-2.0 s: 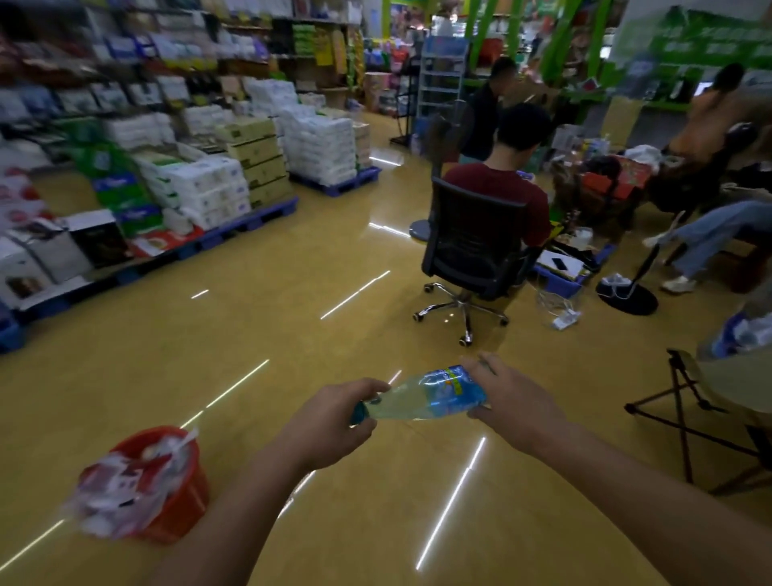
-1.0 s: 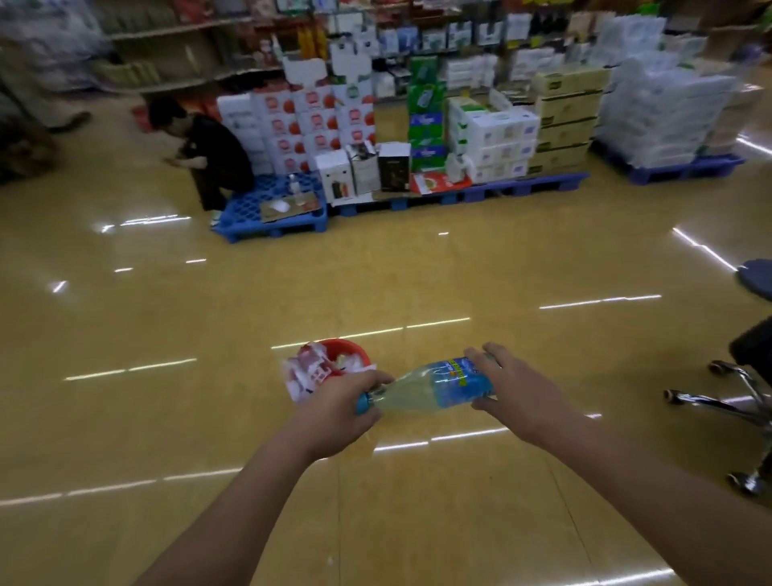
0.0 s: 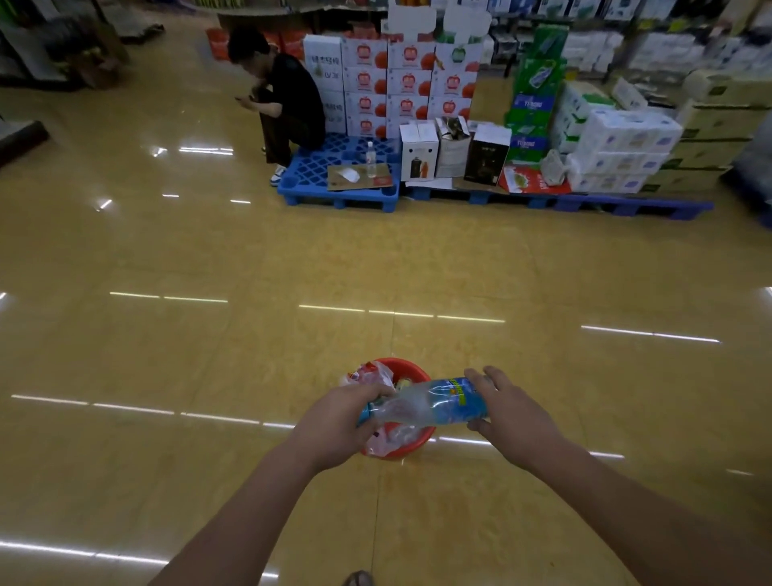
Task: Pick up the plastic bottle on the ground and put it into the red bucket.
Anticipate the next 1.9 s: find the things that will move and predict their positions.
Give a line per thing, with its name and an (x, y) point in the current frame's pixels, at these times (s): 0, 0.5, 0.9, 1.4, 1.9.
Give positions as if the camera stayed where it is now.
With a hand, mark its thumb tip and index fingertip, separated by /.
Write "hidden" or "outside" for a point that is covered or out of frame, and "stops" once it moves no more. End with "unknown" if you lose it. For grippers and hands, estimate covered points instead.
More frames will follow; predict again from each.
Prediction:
clear plastic bottle with blue label: (427, 402) (388, 352) (395, 320) (417, 324) (412, 353)
left hand: (382, 417)/(395, 390) (347, 363)/(357, 340) (358, 328)/(368, 310) (405, 325)/(407, 313) (421, 367)/(422, 352)
right hand: (469, 421)/(468, 367) (426, 366)/(426, 322) (424, 335)/(424, 299) (433, 338)/(427, 325) (411, 354)/(413, 354)

